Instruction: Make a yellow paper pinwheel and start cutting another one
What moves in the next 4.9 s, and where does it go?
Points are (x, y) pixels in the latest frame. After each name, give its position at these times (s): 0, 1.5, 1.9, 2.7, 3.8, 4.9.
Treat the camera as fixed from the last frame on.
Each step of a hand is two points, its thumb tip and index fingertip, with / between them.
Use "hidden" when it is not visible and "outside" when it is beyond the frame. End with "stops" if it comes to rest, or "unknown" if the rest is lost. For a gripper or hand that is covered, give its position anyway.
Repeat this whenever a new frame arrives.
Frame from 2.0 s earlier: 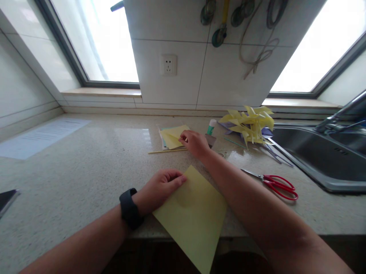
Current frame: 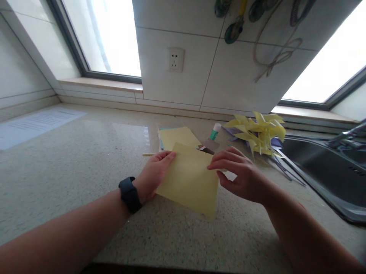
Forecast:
yellow square paper sheet: (190, 179) (191, 180) (194, 180) (199, 189) (199, 195) (199, 196)
left hand: (179, 154)/(181, 156) (199, 186)/(194, 166) (200, 186)/(199, 166) (200, 189)/(202, 181) (199, 185)/(202, 192) (198, 185)/(200, 193)
right hand: (219, 173)/(209, 171) (203, 172)/(201, 163) (204, 171)/(202, 163) (202, 176)/(211, 186) (202, 174)/(203, 180) (202, 176)/(201, 179)

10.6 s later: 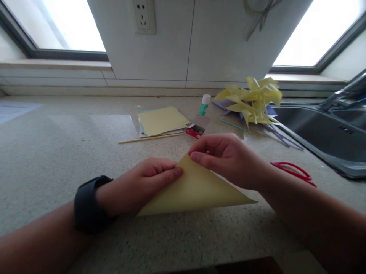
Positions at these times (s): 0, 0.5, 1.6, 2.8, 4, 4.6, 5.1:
yellow square paper sheet: (193, 190) (195, 213) (204, 211) (194, 197) (194, 196) (186, 167) (173, 149)
left hand: (186, 172)/(183, 191) (187, 184)/(182, 201) (188, 184)/(186, 196) (187, 178)/(183, 196) (186, 179)/(183, 196) (177, 157)/(178, 171) (165, 141)/(171, 155)
right hand: (188, 157)/(189, 161) (190, 165)/(184, 171) (194, 170)/(191, 172) (191, 166)/(196, 171) (189, 165)/(196, 170) (216, 118)/(210, 133) (181, 148)/(178, 144)

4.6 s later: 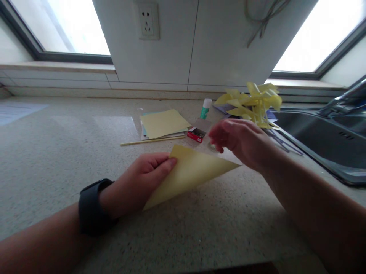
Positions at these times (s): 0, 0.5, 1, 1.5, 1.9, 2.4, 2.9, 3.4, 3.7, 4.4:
yellow square paper sheet: (188, 170) (175, 153) (190, 162) (194, 171) (194, 166) (191, 165) (191, 169) (187, 162) (183, 156) (173, 143)
left hand: (179, 160)/(180, 174) (168, 145)/(172, 158) (179, 156)/(184, 173) (179, 160)/(181, 178) (179, 159)/(176, 182) (176, 156)/(171, 181) (178, 157)/(171, 181) (176, 153)/(175, 172) (171, 147)/(174, 162) (162, 139)/(164, 145)
right hand: (217, 124)/(212, 137) (183, 153)/(179, 148) (191, 147)/(188, 140) (195, 162)/(194, 151) (202, 141)/(198, 143) (221, 116)/(217, 129) (213, 121)/(204, 134) (193, 139)/(190, 153) (184, 149)/(185, 167) (178, 177)/(190, 189)

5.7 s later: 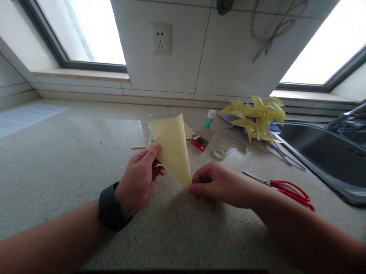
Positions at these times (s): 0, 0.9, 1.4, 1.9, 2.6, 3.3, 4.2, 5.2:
yellow square paper sheet: (174, 148) (181, 191) (184, 189) (185, 193) (201, 210) (200, 213) (203, 211) (201, 200)
left hand: (164, 145)/(166, 148) (178, 173)/(184, 184) (183, 170)/(171, 186) (185, 174)/(180, 188) (187, 190)/(189, 189) (192, 207)/(199, 187) (196, 228)/(204, 193) (192, 212)/(199, 183)
right hand: (188, 190)/(195, 200) (182, 252)/(172, 173) outside/(177, 205) outside/(174, 229) outside/(197, 252) outside/(194, 253) (234, 247)/(216, 196) (214, 262)/(210, 199)

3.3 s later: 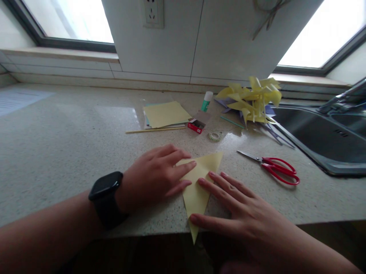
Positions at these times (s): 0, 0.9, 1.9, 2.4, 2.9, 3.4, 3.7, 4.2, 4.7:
yellow square paper sheet: (197, 186) (200, 186) (199, 177) (200, 176) (200, 176) (201, 175) (218, 176) (216, 178) (215, 194)
left hand: (190, 182)/(196, 165) (194, 200)/(201, 170) (190, 187)/(196, 162) (190, 188)/(196, 163) (189, 187)/(196, 164) (192, 184)/(200, 170) (197, 222)/(203, 205) (199, 230)/(197, 200) (204, 227)/(207, 210)
right hand: outside/(192, 219) (228, 213)/(212, 173) (210, 226)/(207, 175) outside/(196, 220) outside/(194, 229) (214, 232)/(199, 201) (211, 231)/(202, 200) (243, 230)/(236, 192) (264, 232)/(260, 225)

